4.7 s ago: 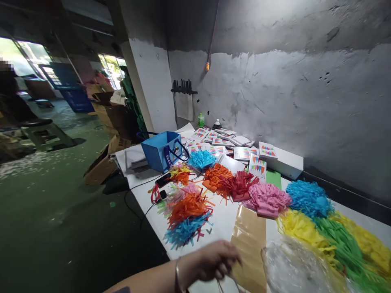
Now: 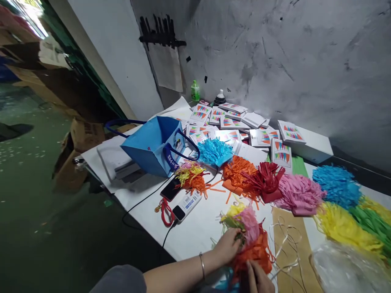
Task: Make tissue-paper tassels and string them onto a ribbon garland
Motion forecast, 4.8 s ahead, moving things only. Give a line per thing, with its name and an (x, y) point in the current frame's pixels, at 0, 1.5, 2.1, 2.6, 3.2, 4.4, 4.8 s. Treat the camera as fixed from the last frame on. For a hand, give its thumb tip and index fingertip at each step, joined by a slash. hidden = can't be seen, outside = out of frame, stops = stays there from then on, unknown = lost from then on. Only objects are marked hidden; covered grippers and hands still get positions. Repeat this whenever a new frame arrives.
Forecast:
left hand: (239, 240)/(243, 233) outside outside outside outside outside outside

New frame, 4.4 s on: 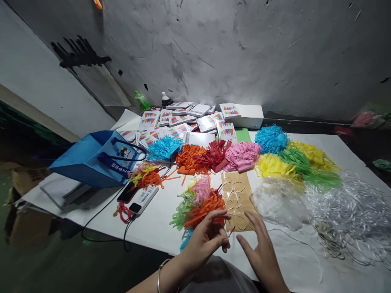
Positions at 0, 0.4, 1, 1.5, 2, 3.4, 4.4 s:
thin threading needle: hidden hidden (232, 239) (231, 247) (231, 244) (250, 229) (266, 178)
left hand: (230, 238)/(228, 213) (232, 236)/(232, 225) (231, 238)/(231, 245) (229, 247)/(230, 254) (228, 239)/(227, 250) (224, 229)/(226, 235) (225, 191)/(229, 182)
right hand: (238, 236)/(242, 215) (237, 234)/(236, 240) (237, 239)/(235, 248) (233, 241)/(233, 252) (234, 249)/(232, 256) (250, 231)/(247, 220) (262, 188)/(259, 185)

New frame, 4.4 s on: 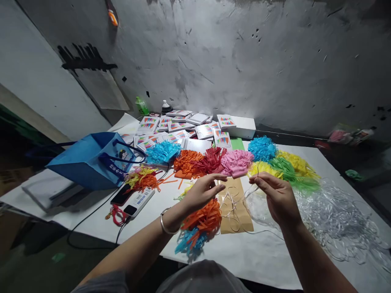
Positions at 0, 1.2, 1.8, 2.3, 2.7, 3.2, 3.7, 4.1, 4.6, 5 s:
white ribbon: (235, 208) hidden (233, 206) (228, 209) (226, 206) (223, 195) (222, 201) stops
bunch of multicolored tassels: (199, 220) (199, 215) (180, 199) (185, 210) (185, 205) stops
green tissue tassel: hidden (176, 213) (165, 195) (179, 206) (178, 198) (195, 212) (198, 235) (206, 230) stops
thin threading needle: (257, 173) hidden (281, 213) (241, 219) (231, 215) (212, 199) (221, 202) (219, 221) (219, 219) (220, 218)
left hand: (225, 186)/(228, 180) (204, 207)/(204, 192) (186, 212)/(191, 200) (178, 197)/(179, 194) (178, 195)/(181, 191) (195, 214)/(198, 212) (214, 217)/(217, 226) (218, 218)/(217, 222) stops

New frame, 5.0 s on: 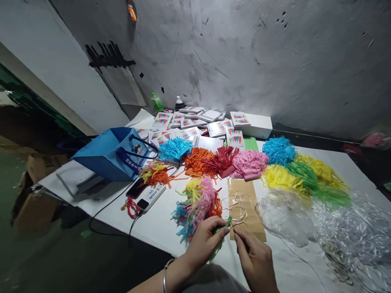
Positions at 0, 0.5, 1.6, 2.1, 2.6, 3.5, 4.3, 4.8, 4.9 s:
white ribbon: (238, 209) (238, 208) (235, 231) (235, 230) (226, 233) (285, 264) (279, 254) stops
green tissue tassel: (219, 242) (230, 231) (298, 257) hidden hidden (315, 264) stops
yellow tissue tassel: (192, 188) (192, 188) (192, 188) (192, 188) (188, 188) (226, 245) (222, 253) stops
thin threading needle: (233, 228) (233, 228) (175, 196) (229, 227) (227, 224) (235, 224) (232, 228) stops
left hand: (230, 228)/(229, 231) (231, 234)/(232, 238) (191, 198)/(191, 201) (186, 190)/(188, 188) (192, 183)/(196, 181) (230, 231)/(232, 225) (228, 226)/(226, 230) stops
right hand: (236, 238)/(231, 233) (233, 233)/(232, 226) (297, 237)/(295, 240) (229, 234)/(227, 235) (230, 227)/(226, 227) (239, 227)/(233, 227) (236, 237)/(229, 233) stops

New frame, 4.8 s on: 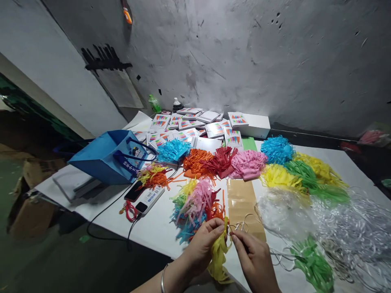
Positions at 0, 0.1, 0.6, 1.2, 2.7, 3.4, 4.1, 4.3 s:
white ribbon: (277, 254) (277, 254) (278, 255) (278, 255) (230, 219) (241, 222) (246, 246) (263, 231)
yellow tissue tassel: (219, 255) (219, 256) (218, 258) (217, 256) (250, 238) (288, 244) stops
pink tissue tassel: (199, 199) (199, 199) (199, 199) (199, 199) (199, 199) (204, 195) (224, 223) (226, 225)
thin threading needle: (230, 230) (230, 230) (231, 230) (229, 233) (180, 198) (223, 226) (240, 210) (235, 220)
left hand: (226, 227)/(224, 231) (226, 227)/(224, 232) (227, 227)/(225, 233) (226, 229)/(224, 233) (188, 197)/(188, 202) (209, 182)/(209, 181) (219, 242)/(225, 242) (220, 227)/(224, 221)
right hand: (234, 239)/(228, 235) (235, 239)/(228, 236) (235, 239)/(228, 237) (235, 240)/(229, 243) (274, 234)/(276, 242) (226, 236)/(224, 233) (238, 217)/(237, 222) (236, 225)/(233, 229)

